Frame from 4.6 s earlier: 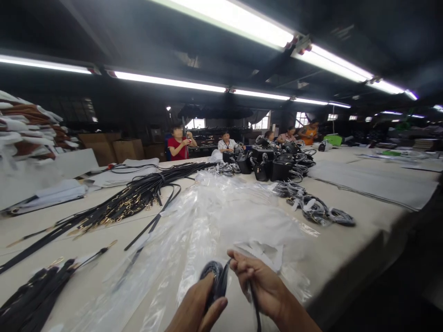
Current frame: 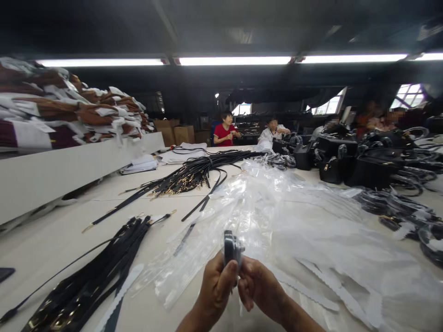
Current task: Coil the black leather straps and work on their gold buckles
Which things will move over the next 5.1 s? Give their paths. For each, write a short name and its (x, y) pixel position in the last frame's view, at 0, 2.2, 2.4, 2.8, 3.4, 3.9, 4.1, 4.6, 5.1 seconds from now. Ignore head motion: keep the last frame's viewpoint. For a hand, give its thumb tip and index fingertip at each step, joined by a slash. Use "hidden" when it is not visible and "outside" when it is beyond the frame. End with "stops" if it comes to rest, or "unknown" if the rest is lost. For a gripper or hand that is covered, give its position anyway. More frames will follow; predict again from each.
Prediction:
black leather strap in clear plastic sleeve: (232, 252) (192, 226) (199, 228) (205, 228) (224, 241) (235, 247) (239, 255) (241, 259) (244, 271)
white serrated tie strip: (305, 290) (305, 290) (305, 290) (284, 268) (249, 282) (269, 271) (270, 288) (268, 284) (275, 285)
left hand: (231, 261)/(241, 265) (202, 231)/(204, 236) (207, 233)/(209, 239) (213, 235)/(215, 241) (232, 248)/(230, 254) (240, 261)/(235, 264) (243, 268)/(239, 269) (248, 277)/(241, 276) (252, 281)/(252, 282)
right hand: (242, 260)/(238, 273) outside (271, 328)/outside (282, 276)/(281, 281) (232, 255)/(242, 264) (255, 240)/(254, 246) (254, 243)/(254, 253) (258, 243)/(263, 250) (253, 246)/(252, 232)

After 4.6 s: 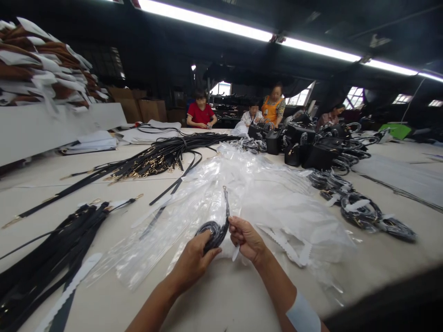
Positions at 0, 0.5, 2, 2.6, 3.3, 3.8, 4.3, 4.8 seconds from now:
black leather strap in clear plastic sleeve: (213, 233) (214, 244) (206, 226) (205, 228) (204, 226) (208, 229) (209, 225) (210, 223)
white serrated tie strip: (236, 251) (242, 252) (216, 252) (213, 259) (214, 249) (214, 250) hidden hidden
left hand: (219, 247)/(212, 248) (220, 251)/(221, 252) (197, 219)/(205, 222) (207, 224)/(204, 223) (206, 223)/(202, 222) (204, 221)/(204, 224) (217, 236)/(211, 231) (215, 229)/(214, 234)
right hand: (229, 218)/(233, 224) (224, 221)/(224, 209) (213, 230)/(208, 227) (211, 235)/(205, 233) (212, 234)/(209, 233) (211, 235)/(207, 237) (208, 234)/(211, 234) (208, 235)/(212, 238)

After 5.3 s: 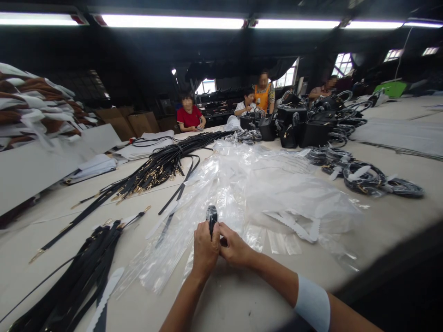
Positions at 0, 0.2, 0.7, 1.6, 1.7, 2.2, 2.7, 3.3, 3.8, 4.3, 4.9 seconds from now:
black leather strap in clear plastic sleeve: (213, 221) (205, 216) (211, 218) (223, 221) (225, 220) (225, 219) (224, 222) (223, 223) (217, 225) (216, 225) (221, 229)
white serrated tie strip: hidden hidden (240, 242) (235, 243) (236, 241) (237, 241) (232, 236) (233, 236) (228, 233) (222, 223) (220, 221)
left hand: (217, 223)/(218, 228) (208, 218)/(212, 219) (214, 222)/(216, 223) (224, 228)/(225, 222) (225, 229)/(226, 222) (222, 228)/(223, 220) (224, 227)/(216, 211) (225, 225)/(227, 226) (220, 229)/(225, 225) (224, 231)/(225, 226) (218, 225)/(219, 221)
right hand: (215, 245)/(208, 236) (216, 234)/(211, 223) (227, 214)/(223, 218) (219, 225)/(220, 229) (220, 222)/(221, 226) (224, 232)/(221, 225) (225, 217)/(224, 222) (224, 218)/(225, 229) (222, 227)/(222, 227) (224, 229)/(222, 225) (221, 225)/(221, 224)

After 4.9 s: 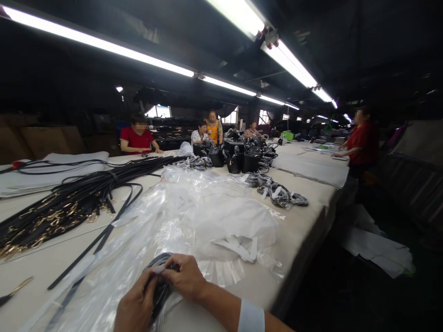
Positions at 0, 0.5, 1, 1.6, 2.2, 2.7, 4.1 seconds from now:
black leather strap in clear plastic sleeve: (159, 279) (157, 280) (158, 283) (156, 283) (159, 285) (159, 288) (146, 288)
white serrated tie strip: (159, 268) (158, 274) (158, 273) (157, 272) (158, 271) (160, 272) (149, 287)
left hand: (154, 276)/(158, 269) (156, 274)/(157, 275) (157, 275)/(158, 272) (153, 272)/(155, 276) (154, 275)/(157, 275) (156, 277)/(161, 275) (138, 275)/(139, 282)
right hand: (159, 274)/(159, 273) (158, 276)/(162, 279) (159, 276)/(164, 277) (157, 276)/(164, 278) (157, 277)/(161, 271) (159, 278)/(160, 277) (158, 270)/(161, 290)

